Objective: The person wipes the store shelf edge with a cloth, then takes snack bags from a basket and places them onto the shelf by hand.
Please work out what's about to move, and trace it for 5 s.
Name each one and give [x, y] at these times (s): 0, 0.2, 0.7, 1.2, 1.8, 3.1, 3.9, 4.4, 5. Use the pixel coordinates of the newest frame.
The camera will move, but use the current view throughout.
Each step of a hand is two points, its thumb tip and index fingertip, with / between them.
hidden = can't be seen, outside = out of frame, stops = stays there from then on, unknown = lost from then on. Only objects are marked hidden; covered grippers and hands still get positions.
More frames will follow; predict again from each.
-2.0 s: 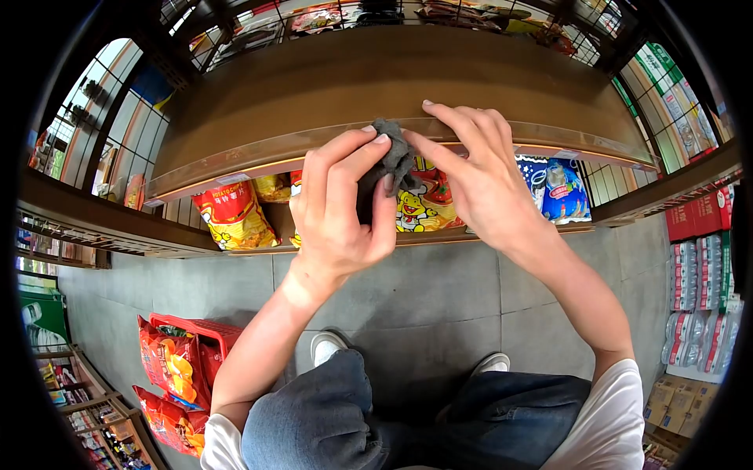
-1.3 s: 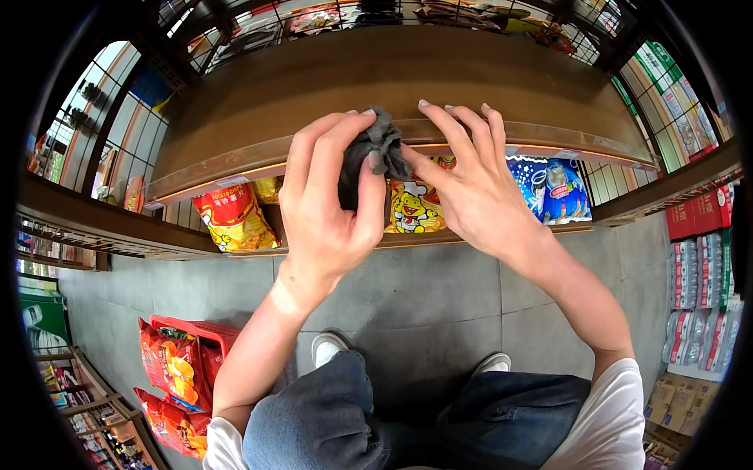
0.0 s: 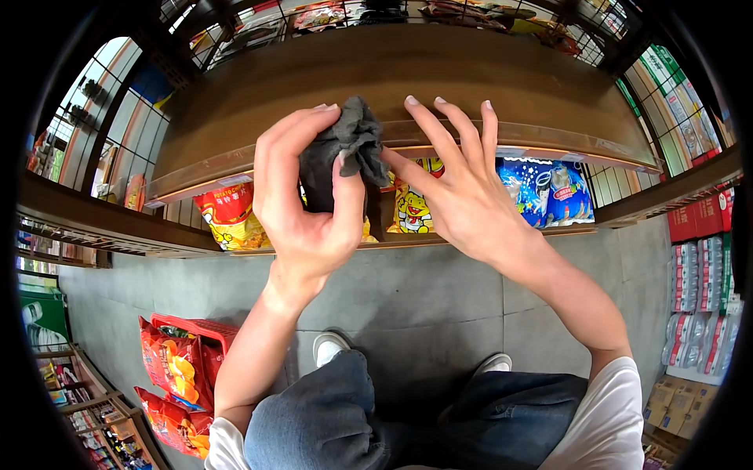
dark gray cloth: [344, 150] [362, 160] [362, 158] [325, 159] [296, 161] [246, 205] [217, 211] [189, 238] [207, 205]
left hand: [338, 155]/[325, 114] [353, 169]/[358, 130] [350, 163]/[360, 133] [317, 169]/[322, 146] [288, 170]/[287, 149] [219, 185]/[227, 155] [186, 180]/[209, 149] [159, 216]/[178, 182] [189, 198]/[190, 168]
right hand: [437, 184]/[381, 155] [435, 187]/[389, 160] [435, 186]/[393, 163] [439, 183]/[381, 153] [430, 182]/[380, 153] [366, 173]/[343, 142] [289, 202]/[254, 172] [289, 200]/[242, 173] [282, 210]/[250, 184]

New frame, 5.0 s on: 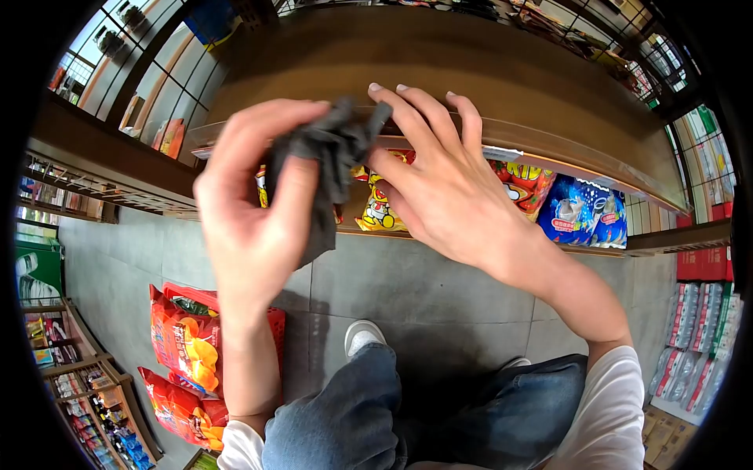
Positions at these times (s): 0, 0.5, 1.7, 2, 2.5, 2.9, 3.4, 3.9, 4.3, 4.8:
dark gray cloth: [326, 164] [324, 151] [246, 155] [233, 156] [234, 157] [228, 168] [265, 187] [278, 214] [290, 240] [285, 226]
red and yellow potato chip bag: [295, 187] [295, 187] [295, 187] [295, 187] [295, 187] [295, 187] [295, 187] [295, 187] [295, 187] [244, 180]
left hand: [297, 150]/[311, 109] [303, 147]/[314, 111] [212, 144]/[211, 119] [199, 148]/[193, 116] [198, 150]/[194, 119] [203, 166]/[196, 139] [234, 218]/[214, 188] [283, 262]/[265, 248] [268, 221]/[249, 207] [293, 221]/[273, 201]
right hand: [398, 190]/[368, 150] [398, 183]/[373, 154] [400, 179]/[349, 136] [400, 178]/[350, 136] [394, 180]/[346, 138] [374, 175]/[340, 123] [296, 196]/[219, 150] [287, 209]/[261, 201] [294, 239]/[275, 229] [295, 233]/[270, 207]

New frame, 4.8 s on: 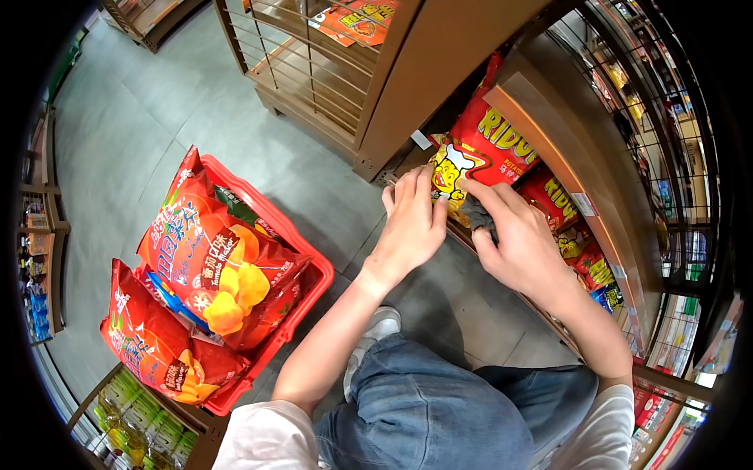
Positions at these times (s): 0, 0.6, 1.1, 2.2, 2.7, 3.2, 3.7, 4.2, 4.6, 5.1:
dark gray cloth: [478, 216] [497, 242] [512, 257] [519, 249] [557, 242] [580, 209] [554, 188] [556, 187] [554, 191] [552, 200]
small white price tag: [420, 139] [420, 138] hidden [486, 200] [509, 190] [554, 126] [531, 101] [529, 101] [525, 105] [524, 121]
red and yellow potato chip bag: [480, 147] [484, 158] [524, 174] stops
left hand: [444, 200]/[431, 165] [446, 134]/[436, 136] [450, 148]/[441, 137] [481, 190]/[481, 184] [489, 193]/[501, 177] [486, 159]/[482, 120] [496, 143]/[496, 92] [498, 131]/[491, 88] stops
right hand: [484, 230]/[474, 187] [499, 248]/[490, 204] [511, 263]/[500, 221] [502, 210]/[500, 198] [538, 210]/[552, 174] [582, 146]/[586, 138] [562, 113]/[565, 104] [560, 115]/[565, 104] [559, 117]/[562, 106] [559, 149]/[560, 119]

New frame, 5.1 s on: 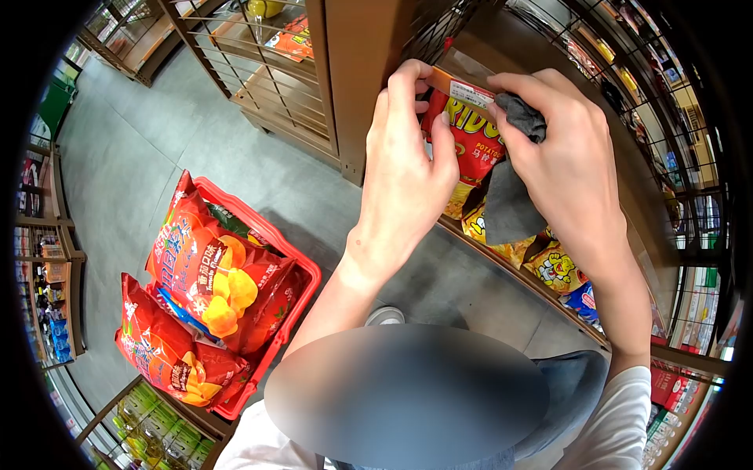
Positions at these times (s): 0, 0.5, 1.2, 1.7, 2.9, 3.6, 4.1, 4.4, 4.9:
dark gray cloth: [513, 170] [520, 188] [527, 100] [521, 111] [656, 222] [659, 265] [697, 273] [685, 224] [615, 152]
left hand: [441, 114]/[427, 68] [441, 118]/[430, 69] [446, 150]/[471, 96] [443, 148]/[467, 98] [510, 154]/[533, 129] [536, 157]/[564, 131] [681, 281]/[695, 235] [684, 263]/[662, 220] [610, 188]/[534, 137]
right hand: [510, 115]/[505, 84] [506, 132]/[503, 96] [481, 37]/[468, 14] [518, 95]/[496, 90] [659, 177]/[653, 155] [661, 242]/[663, 220] [686, 277]/[710, 249] [664, 247]/[691, 202] [674, 262]/[589, 67]

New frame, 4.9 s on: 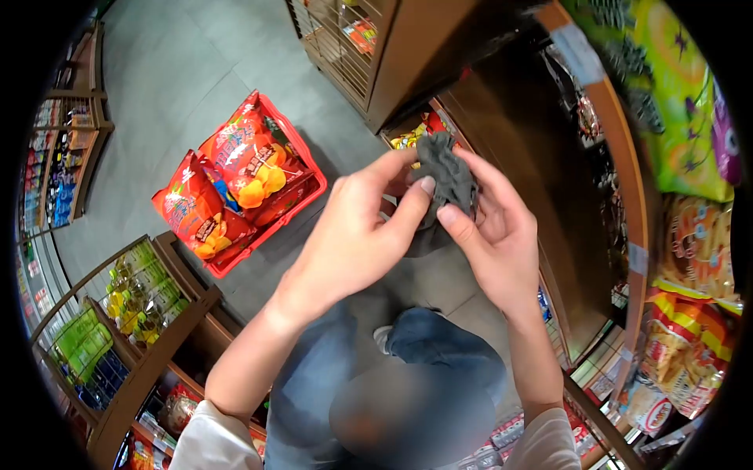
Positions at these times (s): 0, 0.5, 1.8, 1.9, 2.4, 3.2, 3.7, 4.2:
dark gray cloth: [442, 179] [485, 254] hidden hidden hidden hidden hidden hidden
left hand: [427, 186]/[427, 164] [504, 353]/[443, 195] unknown
right hand: [441, 213]/[454, 149] [521, 298]/[515, 176] unknown

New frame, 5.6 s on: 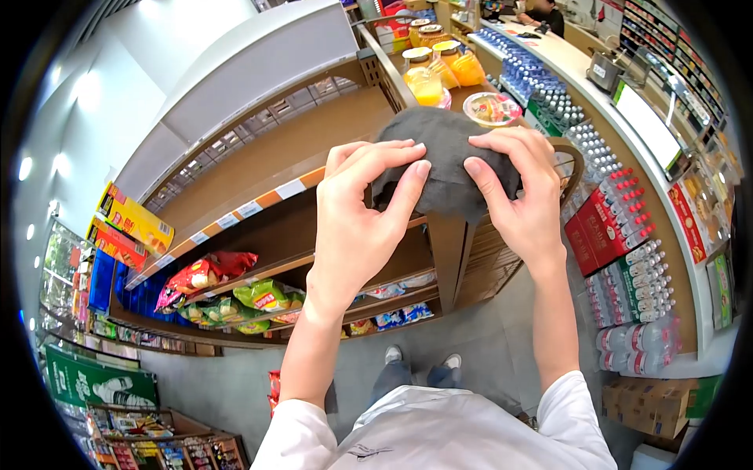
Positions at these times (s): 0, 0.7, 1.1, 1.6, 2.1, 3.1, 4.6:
left hand: [423, 176]/[420, 156] [315, 236]/[320, 218] [149, 335]/[182, 328] [65, 386]/[62, 348] [95, 437]/[79, 399] outside/[128, 462] outside
right hand: [469, 165]/[480, 144] [528, 186]/[524, 163] [339, 272]/[343, 273] [223, 349]/[237, 357] [213, 336]/[229, 349] [207, 324]/[206, 319] [207, 370]/[218, 376]

